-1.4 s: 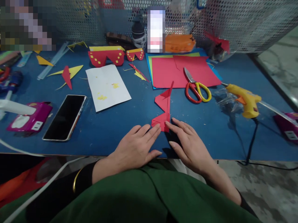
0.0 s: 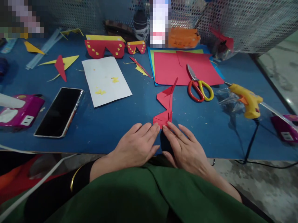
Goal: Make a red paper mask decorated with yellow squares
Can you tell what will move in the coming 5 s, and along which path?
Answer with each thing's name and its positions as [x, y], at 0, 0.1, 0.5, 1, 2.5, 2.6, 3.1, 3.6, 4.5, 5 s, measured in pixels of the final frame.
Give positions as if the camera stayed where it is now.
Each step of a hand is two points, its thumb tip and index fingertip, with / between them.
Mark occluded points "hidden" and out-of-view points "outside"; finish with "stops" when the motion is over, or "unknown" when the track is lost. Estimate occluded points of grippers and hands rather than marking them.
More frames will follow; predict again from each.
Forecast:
red paper mask: [166, 108] [167, 109] [167, 108] [166, 107] [146, 92] [145, 94] [149, 97] [156, 98] [163, 101] [158, 80]
yellow hot glue gun: [247, 98] [247, 98] [247, 98] [247, 98] [247, 98] [247, 98] [247, 98] [247, 98] [243, 97] outside
left hand: [159, 144]/[160, 127] [159, 144]/[160, 128] [159, 145]/[160, 128] [159, 144]/[160, 129] [126, 85]/[127, 85] [120, 84]/[123, 82] [123, 86]/[127, 84] [137, 50]/[138, 42] [170, 94]/[169, 97] [176, 67]/[172, 74]
right hand: [164, 150]/[163, 131] [165, 150]/[163, 131] [162, 151]/[162, 131] [164, 151]/[161, 131] [174, 92]/[171, 80] [175, 92]/[170, 83] [173, 95]/[173, 100] [177, 95]/[178, 101] [247, 104]/[244, 115] [290, 102]/[273, 101]

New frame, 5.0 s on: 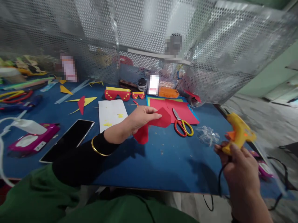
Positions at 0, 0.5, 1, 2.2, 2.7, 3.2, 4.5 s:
red paper mask: [153, 122] [140, 123] [142, 123] [143, 126] stops
yellow hot glue gun: [239, 130] [187, 121] [177, 132] [172, 132] stops
left hand: [163, 116]/[161, 119] [148, 114]/[147, 115] [149, 114]/[150, 115] [150, 118]/[152, 117] stops
right hand: [230, 140]/[227, 139] [177, 130]/[174, 124] [165, 138]/[161, 132] [163, 136]/[164, 134] [163, 135]/[164, 134] [164, 136]/[165, 135] [164, 136]/[166, 137]

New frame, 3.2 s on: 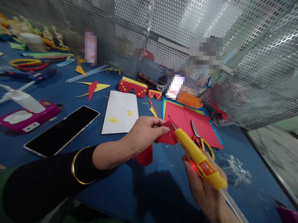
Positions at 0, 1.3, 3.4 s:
yellow hot glue gun: [200, 159] [199, 159] [225, 157]
right hand: [185, 161]/[185, 159] [185, 161]/[186, 162] [214, 157]/[196, 147]

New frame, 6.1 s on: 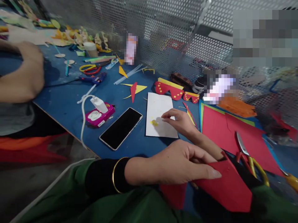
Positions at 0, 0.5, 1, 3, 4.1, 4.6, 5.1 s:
red paper mask: [212, 185] [207, 183] [208, 183] [198, 152] [165, 111] [167, 113] [168, 115]
white paper sheet: [161, 115] [161, 115] [161, 115] [161, 115] [169, 123] [169, 125] [164, 115]
left hand: [230, 182]/[223, 179] [234, 180]/[220, 177] [232, 180]/[223, 175] [208, 141]/[207, 142] [169, 99]/[172, 99] [171, 102]/[172, 102] [174, 104]/[175, 104]
right hand: [163, 118]/[162, 119] [160, 122]/[159, 123] [157, 117]/[155, 118] [185, 147]/[180, 142] [164, 126]/[164, 127] [165, 126]/[164, 127] [176, 118]/[180, 114]

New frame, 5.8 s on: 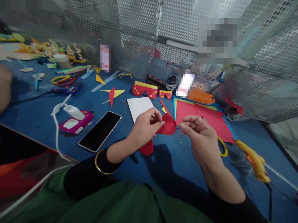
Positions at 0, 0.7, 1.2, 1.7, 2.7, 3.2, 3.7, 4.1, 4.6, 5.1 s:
red paper mask: [159, 130] [170, 137] [171, 137] [171, 137] [170, 140] [170, 140] [171, 141] [169, 138] [167, 140] [166, 140]
left hand: [166, 122]/[161, 121] [182, 130]/[179, 131] [180, 128]/[177, 131] [180, 131]/[178, 132] [180, 132]/[179, 133] [180, 132]/[179, 135] [181, 133]/[181, 135] [180, 127]/[178, 128] [179, 128]/[177, 129] [178, 129]/[176, 129]
right hand: [179, 123]/[183, 120] [184, 130]/[187, 128] [186, 130]/[184, 129] [185, 130]/[184, 132] [184, 131]/[183, 132] [183, 131]/[183, 133] [182, 131]/[184, 133] [188, 129]/[189, 126] [179, 135]/[182, 125] [179, 135]/[182, 126]

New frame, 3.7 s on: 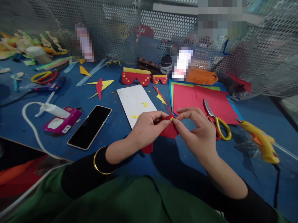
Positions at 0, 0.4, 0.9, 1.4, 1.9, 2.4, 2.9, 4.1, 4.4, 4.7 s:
small yellow paper square: [172, 119] [168, 112] [165, 114] [166, 117] [166, 116] [167, 115] [173, 116] [172, 116] [168, 110] [170, 111]
left hand: [174, 121]/[174, 123] [172, 115]/[171, 116] [171, 116]/[169, 118] [169, 118]/[169, 118] [170, 117]/[168, 118] [170, 116]/[169, 117] [172, 121]/[174, 123] [173, 123]/[175, 124] [172, 118]/[170, 119] [174, 118]/[171, 119]
right hand: [176, 119]/[177, 121] [182, 116]/[184, 112] [172, 124]/[176, 112] [172, 124]/[176, 113] [172, 124]/[176, 113] [173, 123]/[177, 113] [178, 119]/[182, 112] [184, 119]/[183, 118] [237, 122]/[232, 122] [272, 141]/[272, 146]

